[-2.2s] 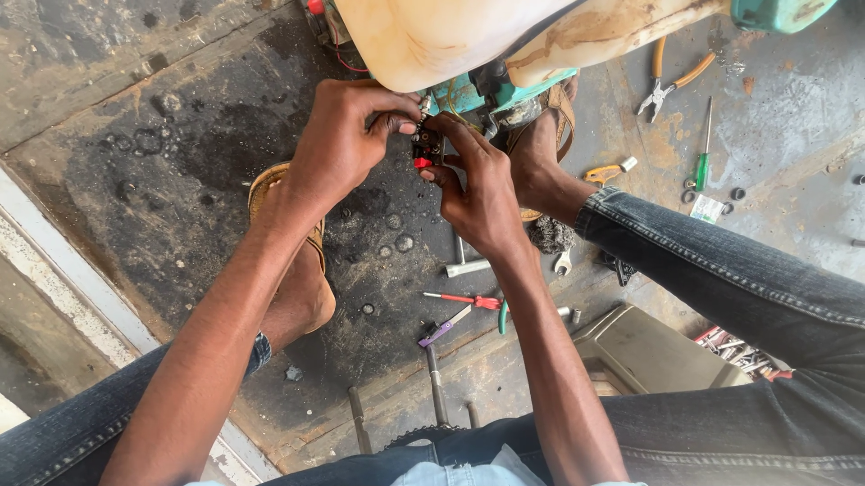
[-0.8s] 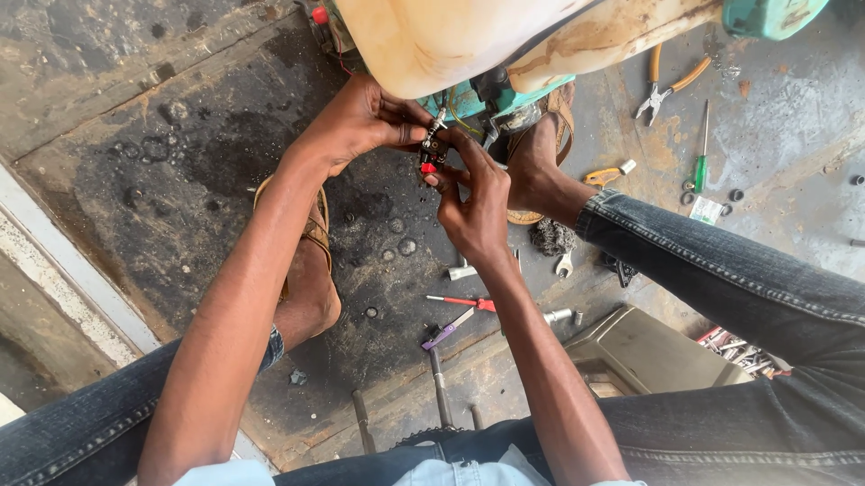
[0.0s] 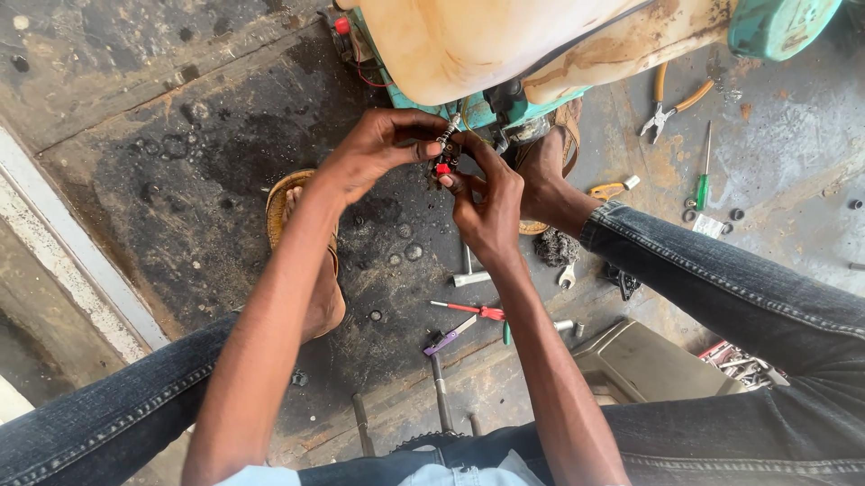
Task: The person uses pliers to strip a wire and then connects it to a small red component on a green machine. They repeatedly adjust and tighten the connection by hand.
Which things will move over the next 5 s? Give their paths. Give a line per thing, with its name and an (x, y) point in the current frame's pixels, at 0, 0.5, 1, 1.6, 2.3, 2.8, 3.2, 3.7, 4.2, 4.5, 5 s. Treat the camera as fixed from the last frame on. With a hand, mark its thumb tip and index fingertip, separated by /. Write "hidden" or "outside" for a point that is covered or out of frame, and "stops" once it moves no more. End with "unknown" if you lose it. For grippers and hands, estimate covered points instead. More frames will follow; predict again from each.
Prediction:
left hand: (437, 156)/(445, 128) (430, 146)/(449, 124) (432, 143)/(451, 123) (437, 135)/(436, 132) (437, 138)/(449, 130) (432, 148)/(452, 127) (430, 137)/(447, 126) (459, 88)/(463, 110) (448, 128)/(466, 125) (429, 135)/(455, 117) (425, 140)/(446, 134)

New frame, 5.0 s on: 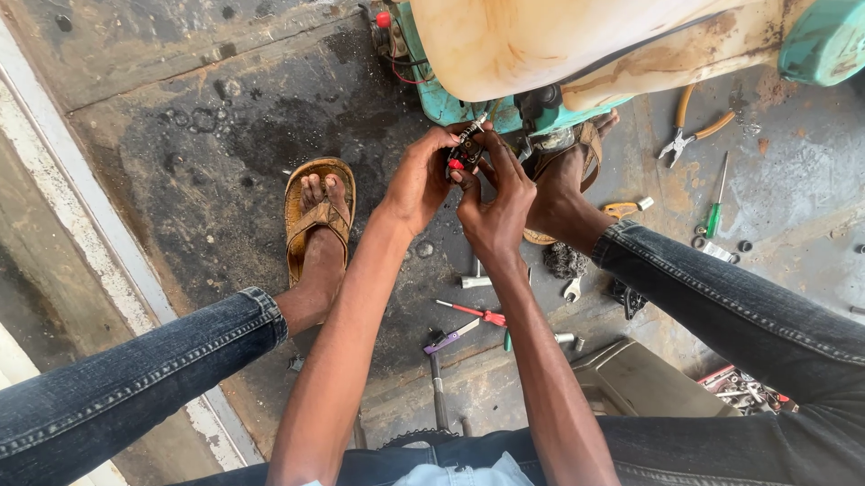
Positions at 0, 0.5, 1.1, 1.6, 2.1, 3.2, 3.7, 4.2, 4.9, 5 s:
small black carburetor with red knob: (464, 153) (464, 150) (466, 153) (471, 150) (475, 149) (476, 149) (475, 149) (474, 149) (480, 149) (482, 149)
left hand: (451, 137)/(472, 134) (446, 139)/(452, 130) (454, 149)/(458, 135) (462, 142)/(463, 131) (466, 140)/(470, 132) (465, 144)/(468, 130) (464, 141)/(468, 128) (461, 142)/(464, 131) (464, 144)/(462, 136) (464, 148)/(458, 138)

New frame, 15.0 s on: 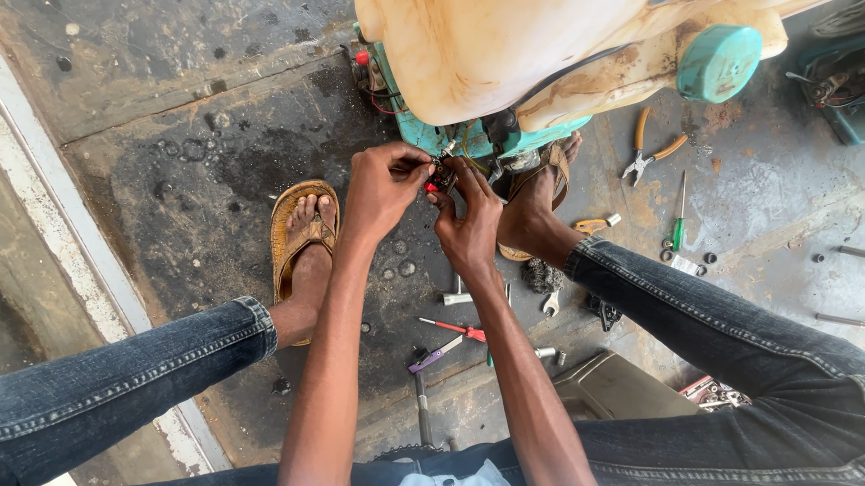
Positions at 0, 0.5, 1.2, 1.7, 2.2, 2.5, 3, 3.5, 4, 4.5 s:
left hand: (429, 170)/(429, 160) (425, 171)/(429, 159) (428, 168)/(434, 159) (429, 160)/(435, 151) (421, 154)/(439, 151) (419, 169)/(429, 152) (421, 176)/(429, 157) (430, 181)/(435, 158) (430, 170)/(433, 155) (430, 166)/(433, 154)

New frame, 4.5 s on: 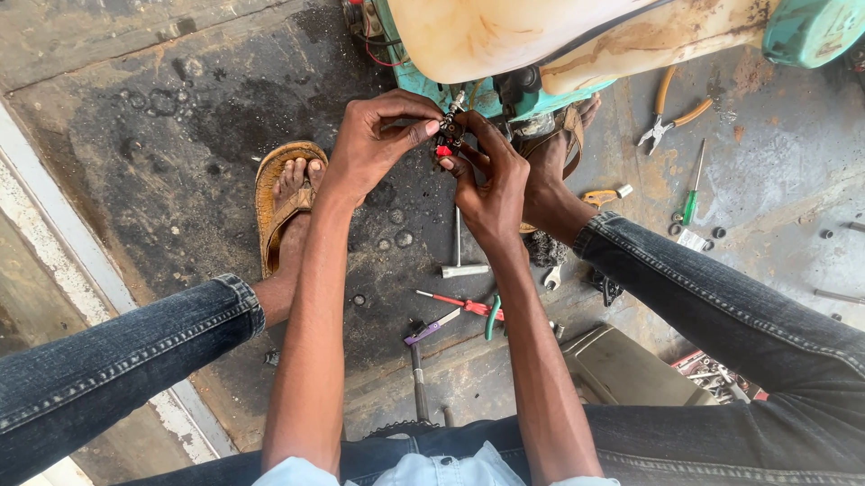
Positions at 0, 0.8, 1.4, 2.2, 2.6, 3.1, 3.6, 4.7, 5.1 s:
right hand: (444, 157)/(462, 109) (444, 156)/(462, 109) (445, 157)/(463, 110) (472, 160)/(475, 111) (466, 157)/(465, 112) (471, 155)/(470, 108) (477, 156)/(474, 106) (463, 159)/(462, 113) (466, 161)/(463, 112)

